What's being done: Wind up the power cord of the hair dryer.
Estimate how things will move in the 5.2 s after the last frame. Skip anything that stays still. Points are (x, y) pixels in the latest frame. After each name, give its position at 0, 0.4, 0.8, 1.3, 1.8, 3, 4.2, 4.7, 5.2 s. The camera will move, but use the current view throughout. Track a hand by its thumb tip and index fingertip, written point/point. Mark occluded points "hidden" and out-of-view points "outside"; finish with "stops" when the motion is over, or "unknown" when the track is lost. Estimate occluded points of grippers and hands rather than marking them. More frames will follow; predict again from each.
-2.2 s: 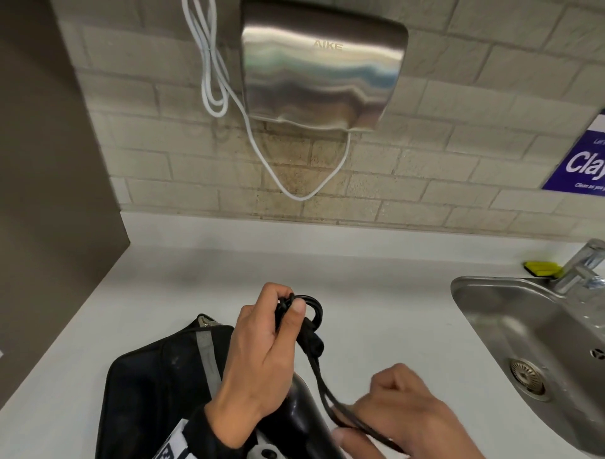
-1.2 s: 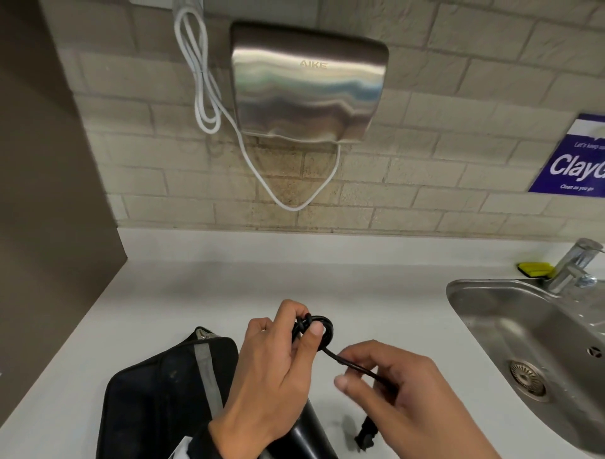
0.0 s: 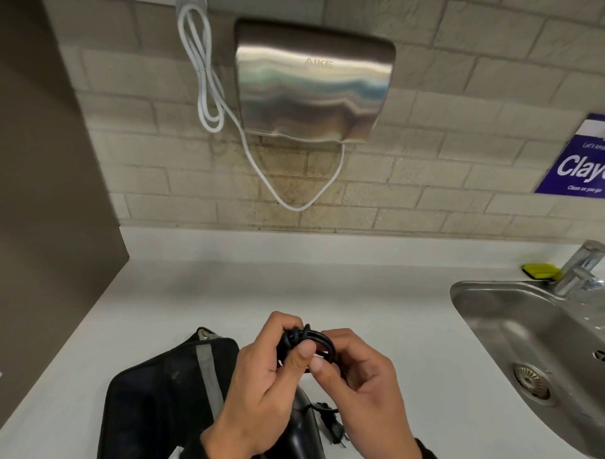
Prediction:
black hair dryer with power cord: (301, 431) (301, 428) (302, 435) (307, 438) (304, 432) (302, 434) (295, 437) (299, 443) (291, 442)
left hand: (315, 350)/(312, 344) (314, 339)/(323, 342) (315, 333)/(327, 342) (323, 324)/(327, 351) (309, 329)/(314, 334) (313, 330)/(319, 324) (327, 355)/(322, 346) (330, 358)/(331, 348) (317, 356)/(319, 351)
right hand: (313, 368)/(307, 352) (313, 364)/(314, 359) (315, 353)/(315, 354) (314, 349)/(309, 343) (340, 428)/(354, 428) (398, 369)/(398, 388) (331, 319)/(329, 327) (341, 354)/(308, 345) (333, 337)/(327, 334)

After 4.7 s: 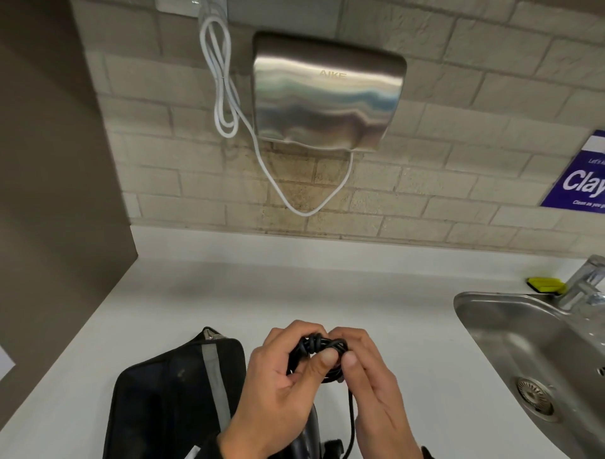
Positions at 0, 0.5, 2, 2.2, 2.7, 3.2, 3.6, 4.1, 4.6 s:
black hair dryer with power cord: (306, 439) (298, 438) (315, 437) (313, 439) (301, 426) (306, 429) (304, 429) (295, 426) (306, 442)
left hand: (339, 357)/(339, 348) (326, 355)/(327, 351) (337, 329)/(333, 363) (335, 328)/(332, 362) (311, 324)/(316, 311) (321, 333)/(322, 326) (323, 335)/(329, 322) (318, 329)/(319, 323) (336, 354)/(336, 348)
right hand: (348, 355)/(316, 346) (340, 339)/(335, 335) (323, 370)/(310, 351) (321, 382)/(311, 376) (370, 427)/(355, 436) (363, 408)/(348, 377) (436, 401)/(385, 389) (398, 371)/(383, 394) (354, 359)/(347, 363)

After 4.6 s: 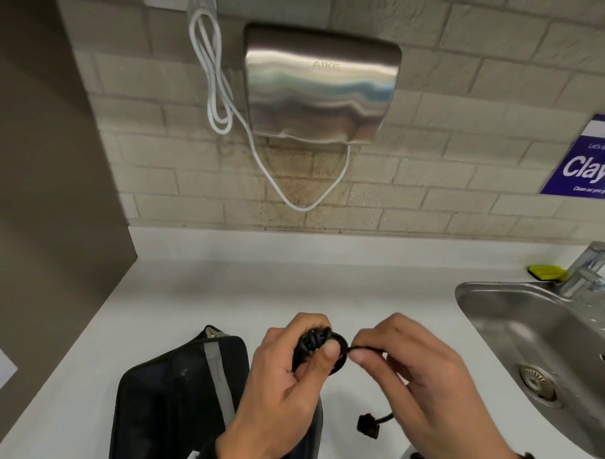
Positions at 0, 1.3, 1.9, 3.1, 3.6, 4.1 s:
black hair dryer with power cord: (309, 437) (315, 435) (320, 424) (324, 422) (327, 424) (326, 427)
left hand: (337, 349)/(337, 342) (344, 351)/(353, 317) (339, 332)/(339, 313) (341, 326)/(346, 307) (344, 322)/(347, 305) (344, 326)/(349, 309)
right hand: (355, 354)/(348, 357) (352, 347)/(334, 330) (346, 329)/(360, 320) (362, 380)/(363, 381) (402, 349)/(380, 357) (442, 348)/(389, 331)

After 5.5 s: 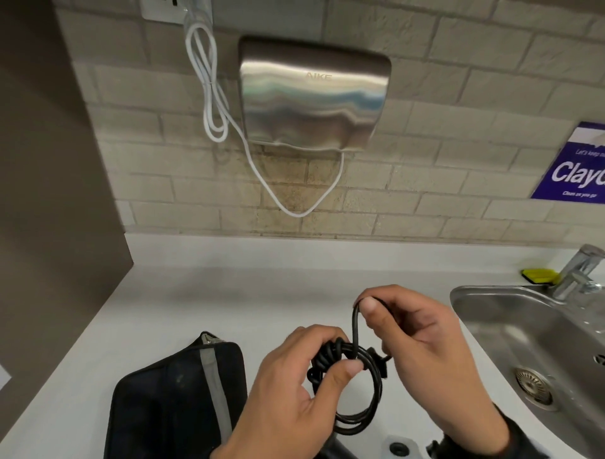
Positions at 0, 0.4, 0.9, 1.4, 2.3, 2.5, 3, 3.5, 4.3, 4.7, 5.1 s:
black hair dryer with power cord: (333, 447) (322, 440) (318, 437) (322, 435) (334, 445) (334, 446) (325, 438) (327, 438) (311, 439) stops
left hand: (363, 367)/(357, 352) (339, 343)/(339, 328) (339, 333)/(332, 318) (323, 329)/(320, 319) (343, 329)/(333, 320) (344, 334)/(334, 322) (330, 329)/(324, 325) (327, 338)/(325, 333) (337, 347)/(327, 336) (339, 339)/(336, 331) (332, 342)/(332, 332)
right hand: (361, 306)/(354, 317) (362, 343)/(333, 343) (338, 368)/(331, 358) (328, 351)/(329, 351) (369, 330)/(360, 336) (385, 322)/(368, 323) (357, 381)/(374, 376) (415, 348)/(386, 306) (411, 325)/(397, 309) (395, 312)/(376, 317) (370, 316)/(345, 324)

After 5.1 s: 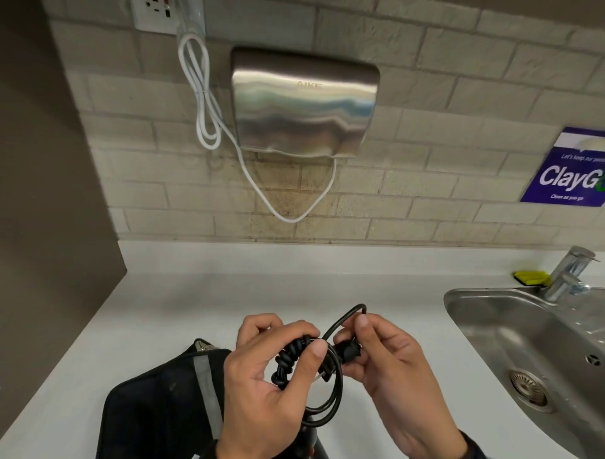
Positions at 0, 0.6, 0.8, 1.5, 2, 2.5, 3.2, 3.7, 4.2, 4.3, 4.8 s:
black hair dryer with power cord: (304, 445) (294, 439) (298, 441) (314, 448) (300, 411) (303, 443) (302, 453) (299, 455) (301, 446) stops
left hand: (322, 346)/(322, 336) (320, 353)/(316, 335) (321, 349)/(321, 336) (329, 351)/(327, 349) (308, 341)/(304, 334) (316, 347)/(308, 317) (340, 374)/(332, 350) (327, 361)/(323, 356) (333, 370)/(330, 359) (332, 369)/(330, 357) (325, 355)/(323, 349)
right hand: (360, 319)/(336, 328) (325, 348)/(301, 356) (313, 376)/(289, 361) (323, 364)/(309, 393) (297, 429)/(302, 384) (319, 407)/(318, 374) (392, 292)/(370, 283) (372, 306)/(357, 300) (324, 344)/(315, 312) (330, 338)/(317, 331) (351, 348)/(334, 349)

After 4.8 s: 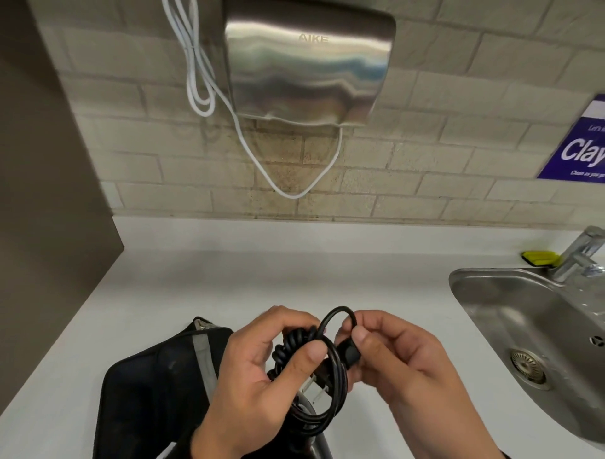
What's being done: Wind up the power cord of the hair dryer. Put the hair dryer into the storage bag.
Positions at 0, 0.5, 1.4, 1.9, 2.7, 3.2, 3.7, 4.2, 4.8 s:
black hair dryer with power cord: (301, 443) (297, 451) (291, 452) (304, 456) (290, 449) outside (346, 391) (418, 341) (434, 362)
black storage bag with gray strap: (161, 397) (161, 397) (161, 397) (161, 397) (161, 397) (161, 397) (161, 397) (161, 397) (180, 430)
left hand: (328, 346)/(326, 337) (332, 362)/(316, 352) (337, 347)/(323, 350) (336, 351)/(338, 321) (325, 357)/(325, 330) (348, 366)/(357, 349) (333, 419)/(357, 372) (236, 434)/(277, 383) (170, 410)/(205, 380)
right hand: (356, 337)/(338, 336) (322, 382)/(298, 359) (307, 439)/(293, 397) (378, 406)/(353, 342) (369, 363)/(379, 332) unknown

